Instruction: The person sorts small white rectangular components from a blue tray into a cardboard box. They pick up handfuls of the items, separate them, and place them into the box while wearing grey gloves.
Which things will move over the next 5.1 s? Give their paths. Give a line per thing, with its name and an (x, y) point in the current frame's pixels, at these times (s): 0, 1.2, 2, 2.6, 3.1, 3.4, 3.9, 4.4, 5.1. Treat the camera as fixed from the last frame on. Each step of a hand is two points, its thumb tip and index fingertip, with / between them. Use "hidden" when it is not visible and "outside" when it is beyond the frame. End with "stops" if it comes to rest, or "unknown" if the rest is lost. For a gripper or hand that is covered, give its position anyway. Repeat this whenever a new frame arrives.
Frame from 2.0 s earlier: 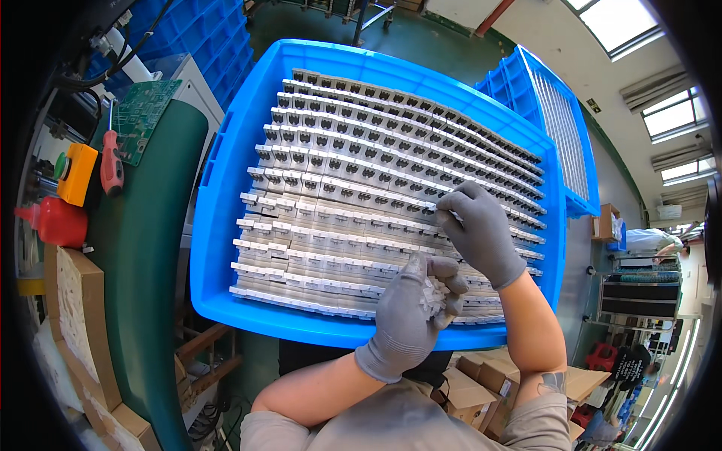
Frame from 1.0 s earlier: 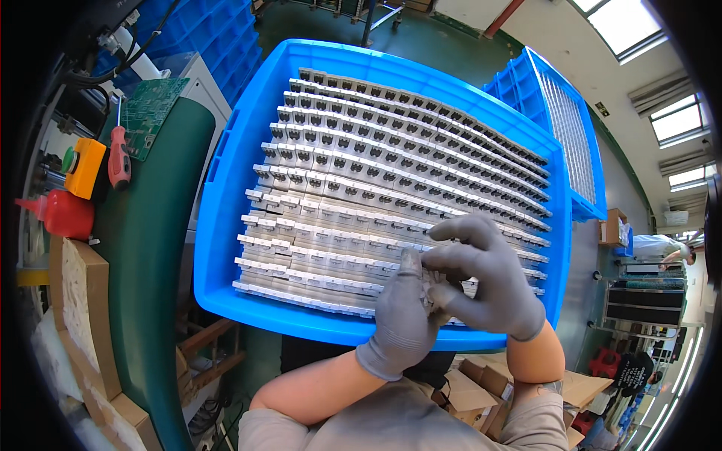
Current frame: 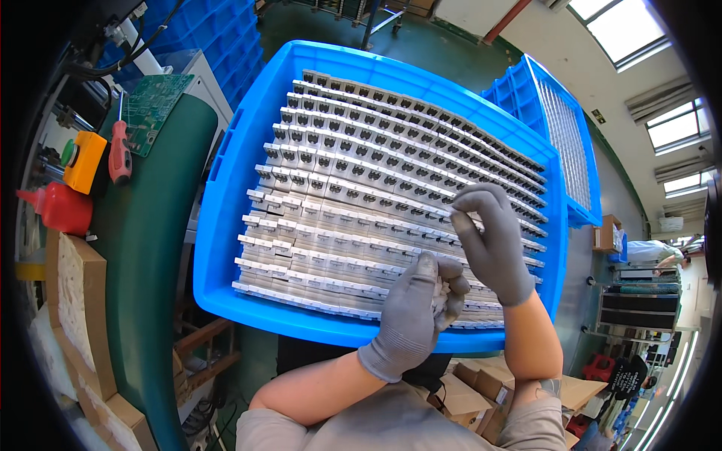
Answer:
handful of small white plastic components: (440, 297) (442, 300) (444, 302) (444, 302) (420, 292) (423, 298) (445, 299) (419, 291) (378, 278)
small white plastic component: hidden hidden hidden hidden hidden hidden (454, 277) (414, 206) hidden
left hand: (421, 255)/(458, 269) (423, 260)/(460, 275) (428, 259)/(462, 282) (428, 261)/(461, 283) (397, 251)/(435, 265) (407, 251)/(442, 260) (435, 257)/(456, 274) (364, 228)/(389, 252) (350, 229)/(388, 247)
right hand: (455, 218)/(460, 211) (435, 219)/(430, 214) (430, 214)/(429, 207) (430, 216)/(431, 212) (448, 235)/(443, 214) (430, 291)/(426, 271) (457, 292)/(465, 282) (421, 209)/(424, 206) (422, 212)/(416, 204)

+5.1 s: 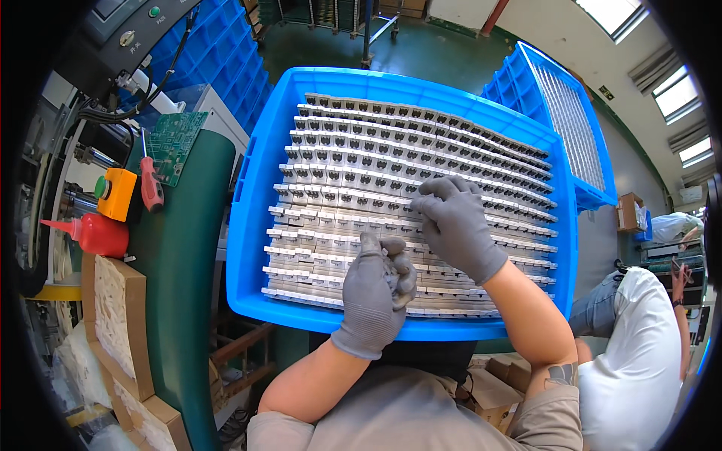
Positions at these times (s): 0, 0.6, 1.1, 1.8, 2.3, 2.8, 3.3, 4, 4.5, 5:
handful of small white plastic components: (390, 274) (403, 277) (405, 281) (414, 280) (398, 278) (399, 280) (402, 278) (401, 279) (400, 287) (402, 276)
left hand: (361, 232)/(397, 245) (378, 236)/(414, 255) (385, 237)/(415, 255) (395, 240)/(424, 257) (373, 236)/(407, 250) (375, 237)/(409, 252) (378, 240)/(415, 253) (374, 238)/(411, 254) (368, 237)/(414, 247) (373, 237)/(414, 253)
right hand: (428, 211)/(422, 203) (406, 257)/(403, 247) (419, 192)/(421, 184) (407, 207)/(409, 200) (417, 210)/(396, 200) (406, 204)/(402, 190) (414, 240)/(398, 210) (421, 235)/(400, 210) (409, 271)/(399, 261) (415, 234)/(416, 224)

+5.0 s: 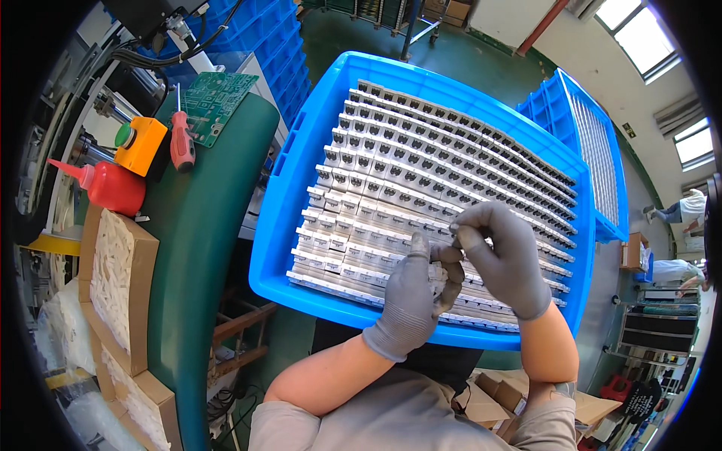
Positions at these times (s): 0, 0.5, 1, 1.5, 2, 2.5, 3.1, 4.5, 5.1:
small white plastic component: (455, 228) (429, 199) hidden hidden hidden hidden hidden hidden hidden
left hand: (415, 235)/(451, 257) (422, 236)/(458, 259) (424, 236)/(461, 259) (423, 236)/(459, 260) (424, 237)/(462, 260) (420, 235)/(460, 257) (414, 233)/(455, 245) (427, 239)/(457, 254) (406, 235)/(447, 243)
right hand: (458, 238)/(461, 229) (435, 204)/(438, 200) (434, 204)/(436, 201) (440, 204)/(433, 193) (439, 222)/(436, 198) (440, 235)/(429, 205) (449, 273)/(442, 266) (423, 199)/(425, 195) (438, 269)/(428, 250)

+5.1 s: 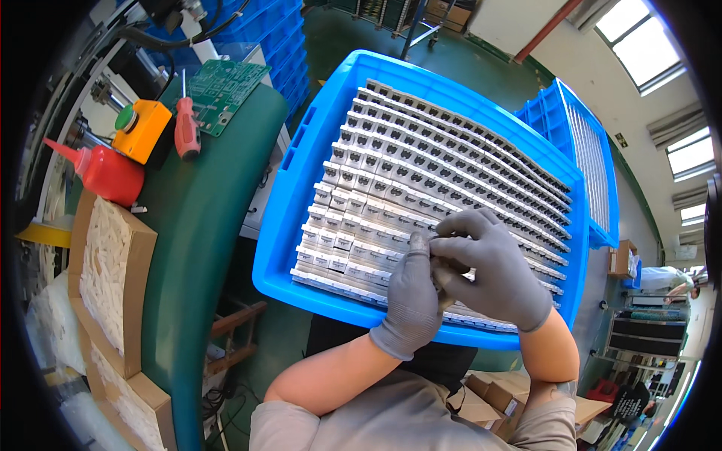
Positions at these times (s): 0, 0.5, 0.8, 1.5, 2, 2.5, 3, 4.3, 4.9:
handful of small white plastic components: (437, 282) hidden hidden hidden hidden hidden (507, 277) hidden hidden
left hand: (412, 236)/(452, 244) (438, 234)/(463, 260) (485, 225)/(499, 251) (517, 241)/(519, 260) (516, 245)/(517, 263) (516, 243)/(518, 264) (511, 232)/(521, 263) (527, 258)/(521, 272) (527, 260)/(522, 272)
right hand: (445, 270)/(436, 251) (454, 274)/(457, 265) (503, 252)/(502, 242) (574, 245)/(575, 242) (568, 254)/(567, 255) (571, 260)/(571, 256) (529, 281)/(532, 262) (557, 255)/(561, 248) (562, 252)/(563, 250)

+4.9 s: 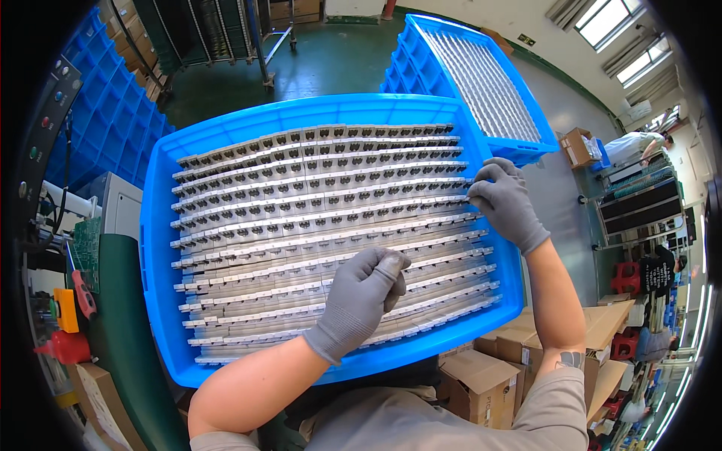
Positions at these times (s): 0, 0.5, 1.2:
left hand: (397, 255)/(407, 266) (379, 240)/(406, 260) (376, 236)/(408, 260)
right hand: (474, 201)/(475, 197) (477, 202)/(473, 194) (397, 281)/(398, 272)

